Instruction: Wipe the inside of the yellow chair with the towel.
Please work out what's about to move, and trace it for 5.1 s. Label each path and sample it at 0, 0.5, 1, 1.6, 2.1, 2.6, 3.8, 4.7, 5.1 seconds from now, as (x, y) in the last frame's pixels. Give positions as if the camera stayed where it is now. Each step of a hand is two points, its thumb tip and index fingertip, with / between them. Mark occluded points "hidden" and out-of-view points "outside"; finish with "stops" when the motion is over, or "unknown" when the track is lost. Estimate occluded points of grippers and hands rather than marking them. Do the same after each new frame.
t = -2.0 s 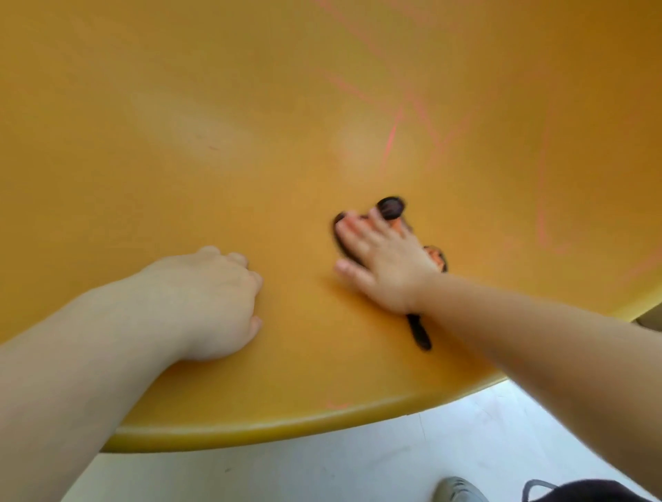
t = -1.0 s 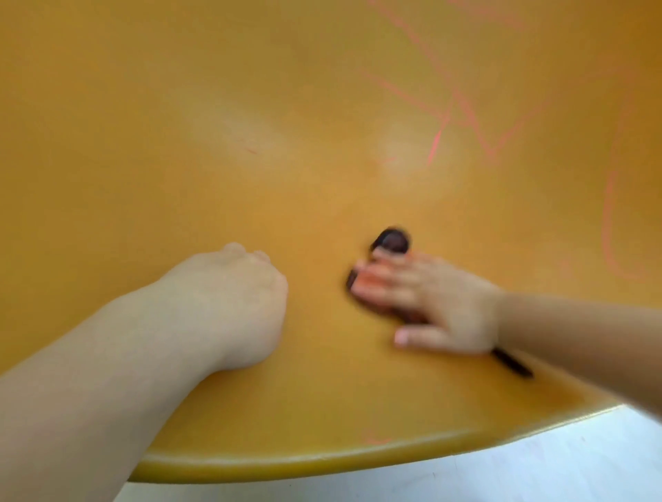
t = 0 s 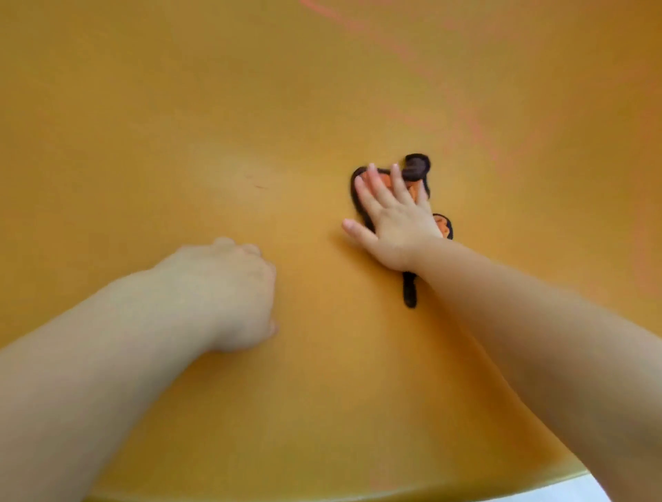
orange towel with black trim: (399, 204) (494, 160) (410, 233) (430, 304) (465, 323) outside outside outside (625, 191)
left hand: (282, 319)/(268, 268) (275, 310)/(260, 206) (278, 234)/(260, 204) (275, 275)/(256, 197) (357, 341)/(352, 232) (470, 366)/(473, 245) (476, 366)/(474, 244) (508, 327)/(484, 212) (509, 324)/(482, 215)
right hand: (344, 221)/(362, 179) (438, 175)/(451, 134) (389, 276)/(363, 229) (412, 354)/(374, 299) (415, 376)/(397, 303) (627, 206)/(637, 162) outside (631, 335)/(573, 282) (567, 234)/(555, 176)

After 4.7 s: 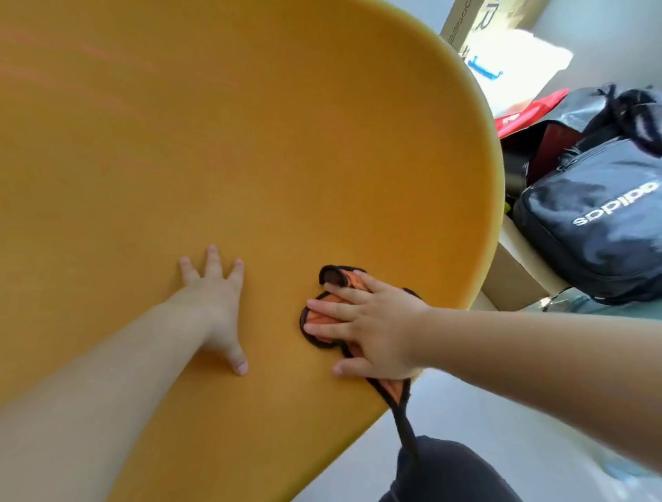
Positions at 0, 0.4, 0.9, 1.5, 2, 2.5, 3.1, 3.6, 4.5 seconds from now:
orange towel with black trim: (358, 320) (342, 225) (374, 199) (414, 196) (422, 187) (387, 248) (325, 249) (305, 193) (323, 166)
left hand: (252, 372)/(240, 254) (253, 370)/(241, 255) (253, 372)/(242, 257) (256, 372)/(240, 256) (253, 374)/(241, 256) (257, 372)/(241, 254) (244, 321)/(232, 226) (244, 317)/(219, 212) (243, 319)/(219, 214)
right hand: (329, 362)/(304, 316) (300, 270)/(296, 213) (329, 232)/(327, 186) (357, 230)/(365, 182) (381, 230)/(374, 178) (340, 278)/(352, 210) (297, 281)/(281, 243) (259, 220)/(268, 171) (294, 202)/(285, 166)

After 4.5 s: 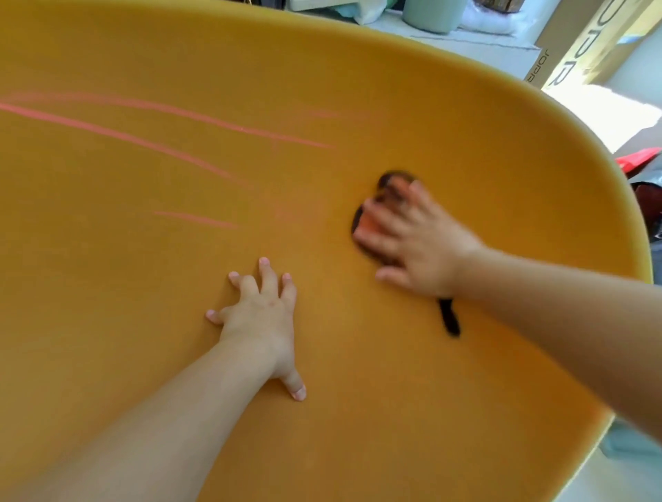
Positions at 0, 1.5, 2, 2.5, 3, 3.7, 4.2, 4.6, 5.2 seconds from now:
orange towel with black trim: (404, 230) (371, 253) (369, 265) (354, 186) (378, 128) (381, 124) (374, 239) (332, 197) (355, 254)
left hand: (308, 398)/(287, 272) (309, 397)/(288, 271) (308, 398)/(288, 271) (307, 396)/(289, 271) (308, 396)/(289, 270) (307, 395)/(289, 271) (307, 394)/(278, 273) (126, 444)/(91, 298) (120, 452)/(97, 301)
right hand: (372, 268)/(360, 226) (362, 255)/(360, 229) (329, 280)/(340, 227) (312, 200)/(324, 146) (345, 140)/(367, 72) (346, 135)/(369, 75) (344, 252)/(347, 205) (295, 199)/(332, 160) (325, 264)/(338, 219)

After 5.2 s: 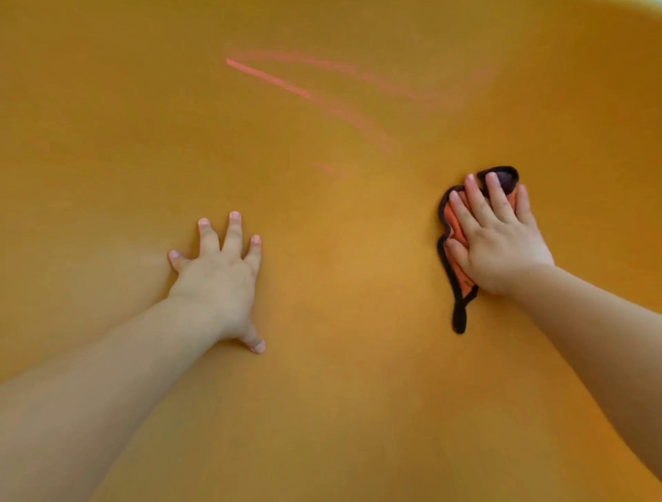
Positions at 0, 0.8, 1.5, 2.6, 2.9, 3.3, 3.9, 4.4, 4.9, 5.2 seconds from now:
orange towel with black trim: (481, 228) (416, 297) (347, 406) (392, 253) (223, 277) (288, 263) (225, 205) (196, 156) (225, 107) (117, 201)
left hand: (269, 351)/(258, 233) (270, 353)/(257, 234) (272, 356)/(266, 240) (88, 395)/(73, 289) (84, 390)/(72, 291) (89, 378)/(77, 288) outside outside outside outside
right hand: (449, 233)/(465, 191) (380, 298)/(412, 261) (299, 412)/(321, 353) (355, 266)/(377, 233) (160, 290)/(202, 238) (223, 269)/(264, 227) (133, 197)/(196, 157) (142, 173)/(150, 113) (165, 128)/(194, 60) (48, 249)/(51, 172)

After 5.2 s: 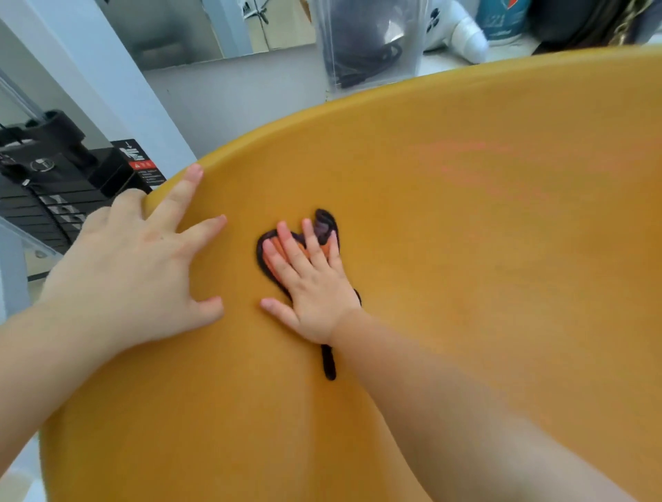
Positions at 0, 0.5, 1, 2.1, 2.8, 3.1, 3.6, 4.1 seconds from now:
orange towel with black trim: (306, 265) (572, 265) (426, 243) (491, 235) (462, 262) (470, 259) (449, 174) (432, 152)
left hand: (224, 301)/(211, 222) (376, 362)/(390, 250) (377, 362)/(394, 260) (385, 361)/(381, 257) (386, 364)/(386, 262) (386, 365)/(386, 264) (386, 364)/(390, 266) (385, 364)/(392, 272)
right hand: (264, 300)/(269, 244) (514, 258)/(570, 228) (398, 277)/(385, 237) (442, 241)/(468, 200) (438, 276)/(417, 251) (457, 248)/(459, 230) (412, 183)/(448, 136) (398, 168)/(428, 114)

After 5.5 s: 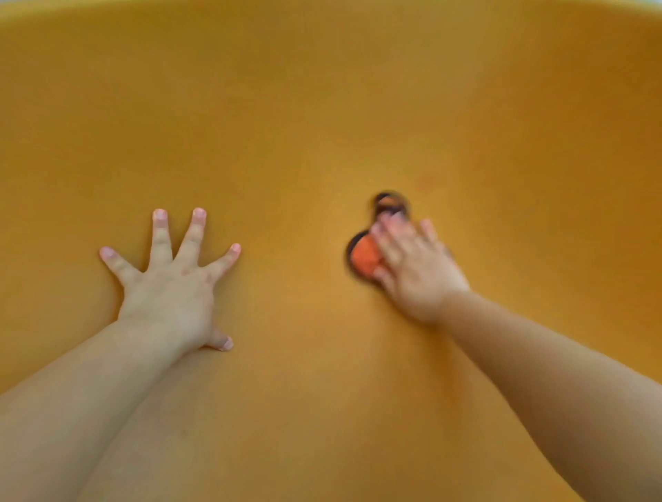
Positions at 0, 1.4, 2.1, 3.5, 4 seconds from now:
orange towel with black trim: (390, 248) (401, 207) (405, 226) (380, 327) (448, 330)
left hand: (242, 342)/(239, 241) (284, 347)/(289, 236) (286, 349)/(291, 237) (281, 349)/(290, 237) (282, 354)/(292, 239)
right hand: (378, 266)/(380, 224) (369, 227)/(393, 184) (396, 249)/(379, 209) (359, 366)/(341, 323) (407, 349)/(415, 304)

